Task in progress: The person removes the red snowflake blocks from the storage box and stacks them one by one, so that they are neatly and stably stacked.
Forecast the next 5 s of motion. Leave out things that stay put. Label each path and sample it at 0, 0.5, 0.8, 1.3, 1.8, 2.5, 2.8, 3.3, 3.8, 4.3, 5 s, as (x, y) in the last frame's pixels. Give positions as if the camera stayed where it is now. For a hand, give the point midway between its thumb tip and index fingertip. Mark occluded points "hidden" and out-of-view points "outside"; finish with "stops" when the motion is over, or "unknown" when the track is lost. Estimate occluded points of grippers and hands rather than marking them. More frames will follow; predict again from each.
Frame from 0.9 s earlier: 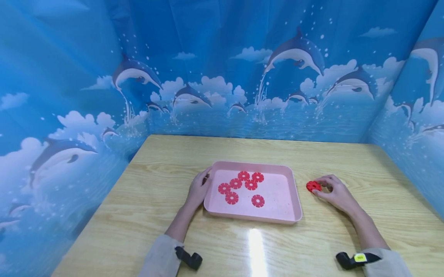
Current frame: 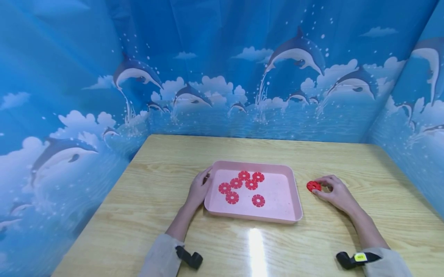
red snowflake block: (252, 184) (252, 184) (252, 184) (252, 184) (252, 184) (252, 184) (252, 184) (252, 185) (253, 186) (257, 185) (271, 183)
right hand: (315, 186) (314, 186) (314, 186) (315, 185) (302, 174) (257, 183) (253, 185) (251, 186) (252, 186) (257, 187) (272, 185)

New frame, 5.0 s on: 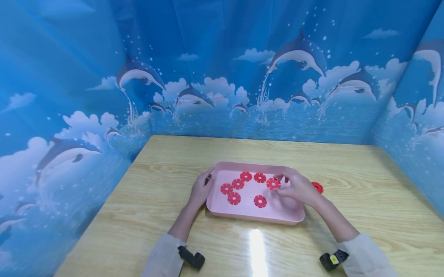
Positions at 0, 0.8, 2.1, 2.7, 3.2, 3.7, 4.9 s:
red snowflake block: (273, 184) (299, 181) (317, 185) stops
right hand: (274, 186) (301, 182) (320, 186) stops

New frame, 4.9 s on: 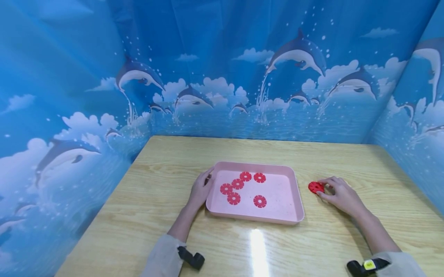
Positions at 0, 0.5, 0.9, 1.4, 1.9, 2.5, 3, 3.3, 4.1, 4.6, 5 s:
red snowflake block: (234, 199) (234, 199) (234, 199) (234, 199) (234, 199) (234, 199) (234, 198) (234, 198) (246, 190) (263, 187) (277, 184)
right hand: (319, 188) (319, 188) (306, 182) (265, 185) (239, 194) (235, 200) (233, 199) (234, 198) (246, 192) (264, 190) (277, 187)

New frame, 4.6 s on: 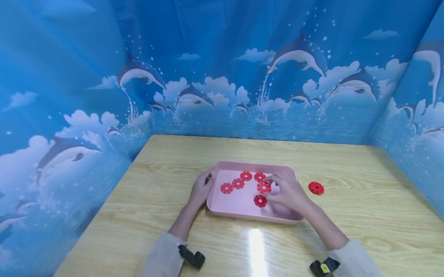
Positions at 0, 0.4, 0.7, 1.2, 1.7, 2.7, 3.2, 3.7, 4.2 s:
red snowflake block: (264, 187) (277, 184) (288, 182) (307, 180) (316, 182) (318, 185) stops
right hand: (264, 189) (278, 187) (290, 184) (309, 182) (318, 183) (320, 187) stops

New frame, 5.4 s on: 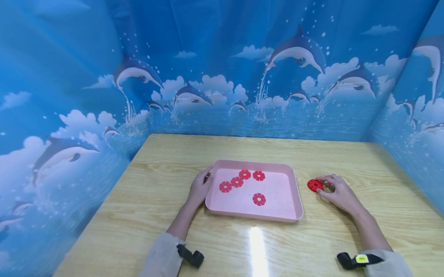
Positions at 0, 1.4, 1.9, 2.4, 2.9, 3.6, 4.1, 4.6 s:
red snowflake block: (259, 175) (259, 175) (259, 175) (258, 175) (260, 176) (266, 175) (276, 175) (291, 176)
right hand: (317, 185) (276, 176) (262, 178) (261, 177) (261, 177) (268, 177) (279, 179) (296, 178)

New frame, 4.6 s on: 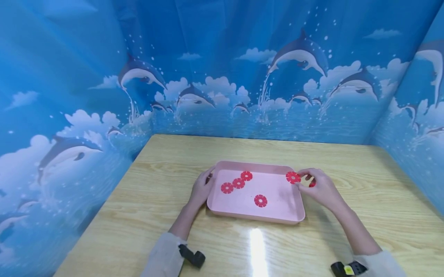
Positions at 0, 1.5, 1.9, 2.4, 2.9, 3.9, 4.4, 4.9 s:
red snowflake block: (293, 178) (319, 184) stops
right hand: (298, 180) (324, 185) stops

